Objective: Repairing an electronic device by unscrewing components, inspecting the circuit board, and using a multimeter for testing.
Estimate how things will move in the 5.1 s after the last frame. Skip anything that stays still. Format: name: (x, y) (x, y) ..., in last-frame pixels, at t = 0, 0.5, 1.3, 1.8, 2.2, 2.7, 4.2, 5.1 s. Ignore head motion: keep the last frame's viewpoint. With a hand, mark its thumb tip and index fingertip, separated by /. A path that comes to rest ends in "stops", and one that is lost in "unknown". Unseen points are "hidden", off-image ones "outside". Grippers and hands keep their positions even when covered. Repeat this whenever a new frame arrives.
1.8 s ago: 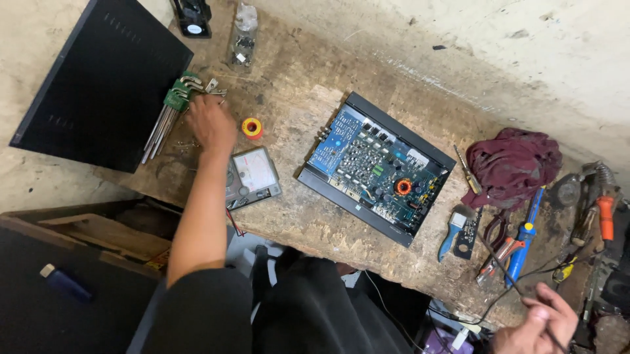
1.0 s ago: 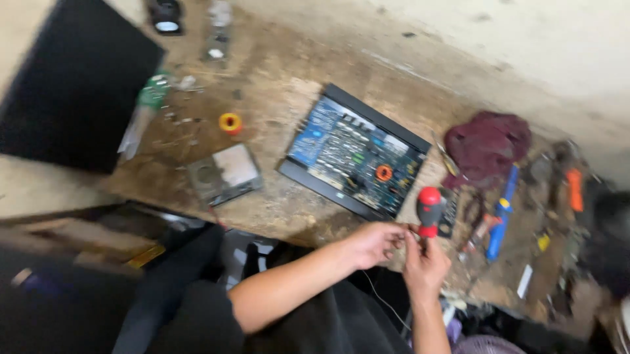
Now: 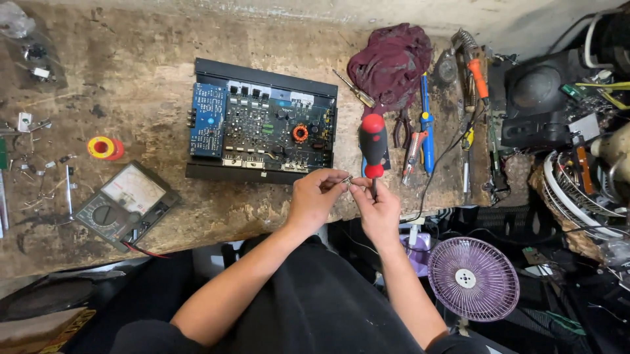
long screwdriver with red and black handle: (374, 171) (361, 162) (451, 236) (417, 238) (401, 234) (405, 233) (378, 165) (355, 163)
small metal clamp with screw: (349, 180) (348, 182) (290, 159) (292, 154) (280, 155) (276, 154) hidden hidden
left hand: (345, 186)/(347, 174) (338, 187)/(342, 179) (294, 158)/(294, 153) (291, 156)/(290, 151) (279, 162)/(279, 152) (272, 158)/(272, 150) (301, 95)/(299, 99) (298, 100)/(296, 103)
right hand: (353, 187)/(354, 182) (344, 187)/(351, 178) (421, 211)/(409, 197) (388, 218)/(379, 206) (373, 216)/(367, 205) (374, 215)/(369, 204) (351, 141)/(345, 131) (329, 139)/(327, 125)

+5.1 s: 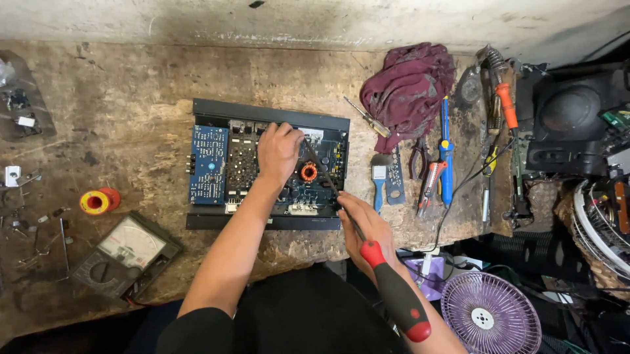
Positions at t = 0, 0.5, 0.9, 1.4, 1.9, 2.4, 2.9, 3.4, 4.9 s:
long screwdriver with red and black handle: (367, 244) (373, 240) (368, 241) (369, 212) (367, 196) (368, 192) (362, 187) (366, 203) (393, 217)
left hand: (303, 137)/(301, 140) (302, 137)/(301, 141) (301, 138)/(301, 141) (302, 136)/(300, 139) (302, 136)/(300, 136) (302, 138)/(302, 137) (300, 137)/(301, 136) (316, 150)/(315, 144) (301, 167)/(299, 151)
right hand: (339, 213)/(336, 197) (344, 210)/(340, 195) (340, 209)/(336, 195) (337, 188)/(339, 179) (333, 177)/(338, 167) (335, 175)/(334, 165) (330, 170)/(327, 161) (346, 205)/(366, 169) (395, 222)/(444, 231)

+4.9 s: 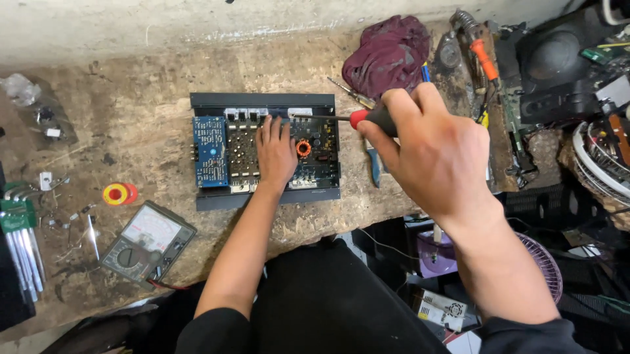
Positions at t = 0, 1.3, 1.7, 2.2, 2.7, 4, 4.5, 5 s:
long screwdriver with red and black handle: (354, 119) (338, 132) (388, 191) (442, 228) (440, 269) (384, 215) (344, 114) (301, 97)
left hand: (293, 137)/(289, 124) (277, 159)/(274, 139) (43, 200)/(35, 193) (53, 200)/(57, 193) (218, 183)/(222, 175) (207, 172)/(214, 166) (185, 137)/(191, 128) (175, 137)/(171, 138)
right hand: (357, 124)/(399, 121) (323, 135)/(332, 117) (345, 158)/(340, 151) (404, 195)/(399, 184) (387, 238)/(379, 223) (323, 196)/(312, 191) (311, 114)/(304, 118) (254, 95)/(249, 99)

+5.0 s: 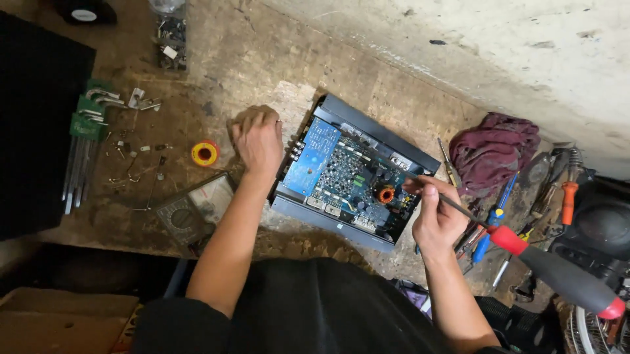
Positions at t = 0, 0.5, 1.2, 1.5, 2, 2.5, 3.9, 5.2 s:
long screwdriver with red and black handle: (486, 227) (479, 227) (449, 185) (428, 147) (416, 139) (447, 146) (552, 225) (536, 269)
left hand: (280, 123)/(275, 121) (278, 134)/(274, 120) (345, 167)/(356, 147) (363, 149)/(369, 135) (373, 143)/(356, 134) (361, 152)/(345, 137) (336, 127)/(333, 128) (172, 118)/(174, 116)
right hand: (429, 182)/(418, 178) (425, 184)/(412, 179) (391, 166)/(387, 161) (383, 152)/(378, 158) (389, 142)/(388, 139) (390, 142)/(401, 129) (469, 182)/(457, 185) (474, 220)/(466, 218)

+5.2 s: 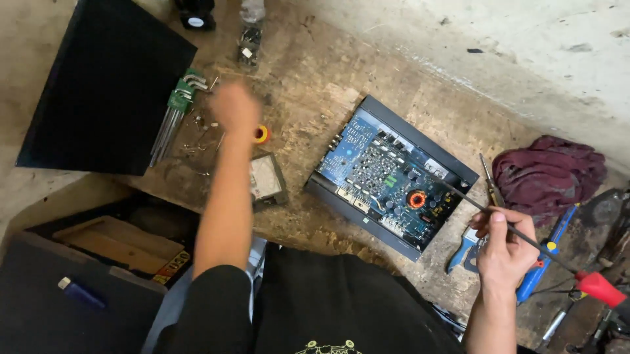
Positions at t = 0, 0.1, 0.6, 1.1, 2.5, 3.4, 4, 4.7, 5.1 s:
long screwdriver with red and black handle: (569, 269) (566, 270) (558, 276) (530, 291) (526, 269) (515, 182) (487, 141) (495, 131) (487, 123)
left hand: (243, 101)/(245, 99) (297, 107)/(301, 113) (319, 121)/(314, 120) (362, 133)/(368, 127) (366, 142)/(375, 139) (386, 132)/(391, 130) (395, 130)/(404, 125) (393, 127)/(401, 125) (398, 121)/(405, 127)
right hand: (502, 212)/(495, 213) (501, 212)/(495, 212) (493, 218)/(490, 217) (466, 223)/(468, 215) (456, 207)/(454, 206) (441, 147)/(435, 149) (415, 128)/(410, 129) (414, 124)/(417, 128) (419, 113)/(418, 110)

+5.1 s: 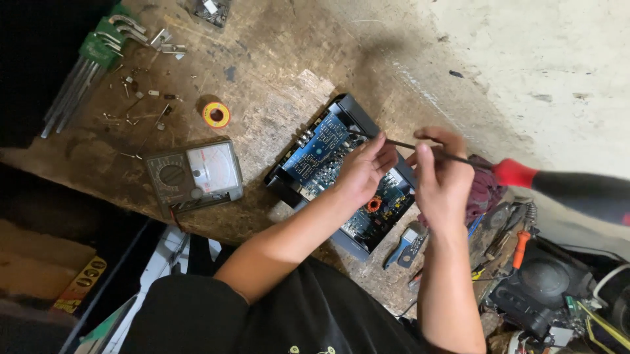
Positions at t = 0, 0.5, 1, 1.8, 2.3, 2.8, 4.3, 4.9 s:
long screwdriver with red and black handle: (490, 168) (470, 167) (475, 160) (487, 148) (479, 154) (456, 153) (390, 275) (396, 308)
open amplifier with blue circuit board: (346, 176) (346, 176) (346, 176) (346, 176) (346, 176) (346, 176) (353, 179) (348, 203)
left hand: (382, 135)/(386, 141) (378, 127)/(384, 145) (386, 138)/(399, 139) (270, 130)/(278, 128) (285, 170)/(283, 168) (288, 197)/(266, 192) (318, 200)/(265, 190) (375, 166)/(380, 148)
right hand: (423, 141)/(420, 136) (422, 146)/(415, 147) (432, 141)/(427, 146) (436, 138)/(425, 131) (421, 135)/(415, 137) (409, 143)/(407, 141) (382, 309)/(380, 306) (388, 344)/(385, 341)

